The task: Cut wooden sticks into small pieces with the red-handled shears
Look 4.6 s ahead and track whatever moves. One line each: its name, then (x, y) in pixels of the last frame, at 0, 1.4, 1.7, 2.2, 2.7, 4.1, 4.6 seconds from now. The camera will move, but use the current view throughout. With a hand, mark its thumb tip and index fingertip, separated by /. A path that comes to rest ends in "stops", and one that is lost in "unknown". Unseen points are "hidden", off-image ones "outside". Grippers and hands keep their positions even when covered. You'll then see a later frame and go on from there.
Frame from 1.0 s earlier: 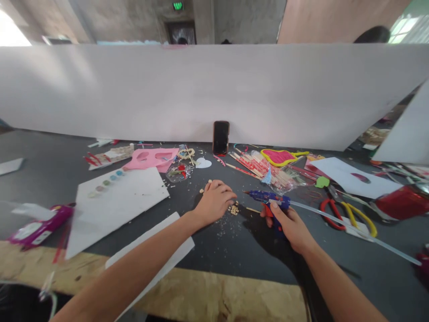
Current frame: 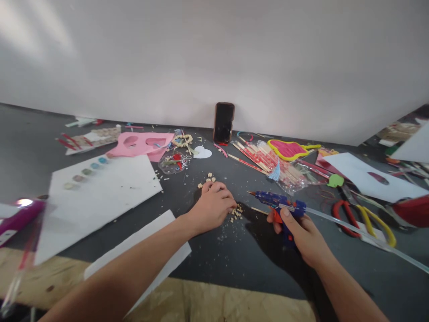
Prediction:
left hand: (232, 207)/(236, 210) (233, 197)/(235, 199) (234, 193)/(238, 193) (238, 199)/(241, 196) (240, 199)/(238, 197) stops
right hand: (280, 208)/(271, 219) (279, 215)/(269, 226) (282, 219)/(269, 230) (279, 219)/(270, 234) (278, 218)/(274, 237) (279, 218)/(278, 238) (280, 217)/(280, 239)

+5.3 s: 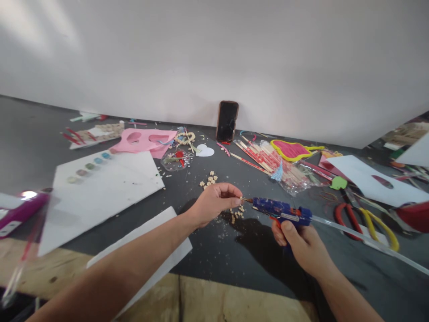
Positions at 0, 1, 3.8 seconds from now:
blue hot glue gun: (286, 212) hidden (327, 241)
left hand: (244, 202)/(241, 197) (236, 212)/(244, 217) (240, 202)/(247, 197)

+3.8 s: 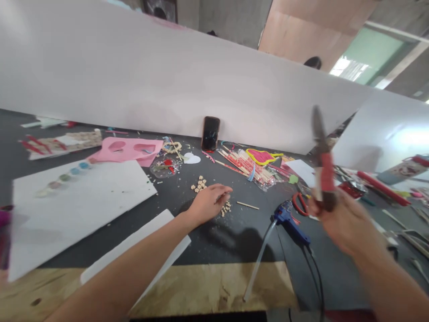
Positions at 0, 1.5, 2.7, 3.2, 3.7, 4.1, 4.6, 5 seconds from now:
red-handled shears: (326, 165) (240, 195) (278, 182) (248, 202) (240, 202) (238, 204) stops
thin wooden stick: (248, 206) hidden (238, 188) (219, 184) stops
left hand: (228, 195)/(233, 192) (249, 212)/(247, 206) (229, 189)/(231, 192) (221, 191)/(221, 192) (219, 189)/(222, 185) (217, 186)/(220, 189) stops
right hand: (327, 191)/(311, 197) (249, 201)/(247, 194) (270, 194)/(271, 191) (247, 210)/(239, 199) (245, 216)/(236, 206) (244, 218)/(236, 210) stops

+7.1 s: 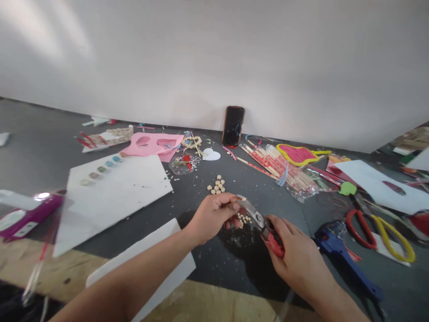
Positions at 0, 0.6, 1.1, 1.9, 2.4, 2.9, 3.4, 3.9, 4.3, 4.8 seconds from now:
right hand: (272, 239)/(265, 218) (267, 236)/(263, 209) (271, 239)/(264, 218) (269, 238)/(262, 210) (269, 238)/(263, 217) (268, 235)/(263, 208) (271, 240)/(264, 217) (269, 235)/(264, 207) (268, 238)/(261, 213) (269, 236)/(262, 212)

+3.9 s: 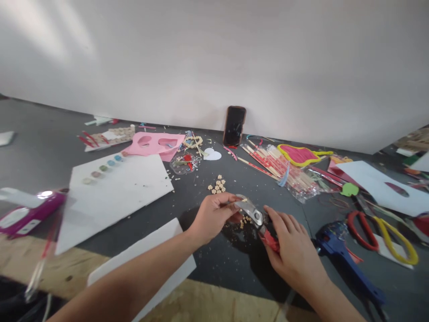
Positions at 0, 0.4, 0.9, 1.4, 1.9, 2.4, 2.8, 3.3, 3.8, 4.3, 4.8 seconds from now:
red-handled shears: (263, 225) (262, 227) (262, 226) (263, 226) (264, 229) (268, 216) (275, 208) (267, 205) stops
thin wooden stick: (235, 203) (235, 203) (234, 203) (235, 204) (235, 204) (236, 195) (235, 194) stops
left hand: (242, 205)/(245, 206) (245, 205)/(246, 208) (244, 207)/(245, 206) (244, 206)/(247, 208) (247, 205)/(245, 211) (240, 197)/(241, 201) (238, 196)/(239, 198) (239, 196)/(241, 201) (237, 190)/(240, 199) (238, 192)/(240, 202) (238, 188)/(240, 199)
right hand: (269, 235)/(265, 208) (268, 239)/(262, 213) (269, 236)/(262, 212) (269, 237)/(263, 210) (271, 238)/(264, 219) (267, 223)/(270, 208) (270, 217)/(280, 201) (281, 167)/(275, 159) (264, 139)/(265, 135) (261, 137)/(263, 135) (263, 135)/(267, 134)

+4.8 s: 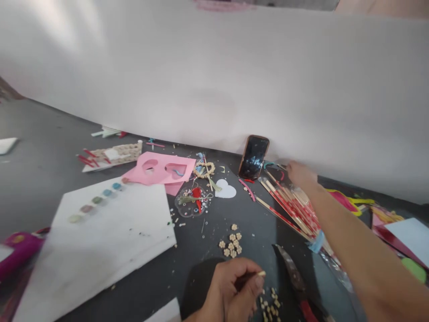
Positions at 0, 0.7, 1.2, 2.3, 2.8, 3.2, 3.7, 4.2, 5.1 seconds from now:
red-handled shears: (302, 295) (302, 295) (302, 295) outside (297, 321) outside outside outside outside
thin wooden stick: (261, 274) (252, 267) (256, 276) (263, 284) (265, 288) (264, 293) (266, 298) (264, 299) (270, 315)
left hand: (264, 274)/(263, 281) (258, 274)/(258, 272) (261, 288)/(260, 284) (269, 293)/(266, 287) (271, 301)/(267, 291) (275, 308)/(271, 299) (276, 307)/(272, 305) (277, 312)/(273, 309) outside
right hand: (285, 169)/(289, 168) (283, 296)/(274, 294) outside outside outside outside outside outside outside

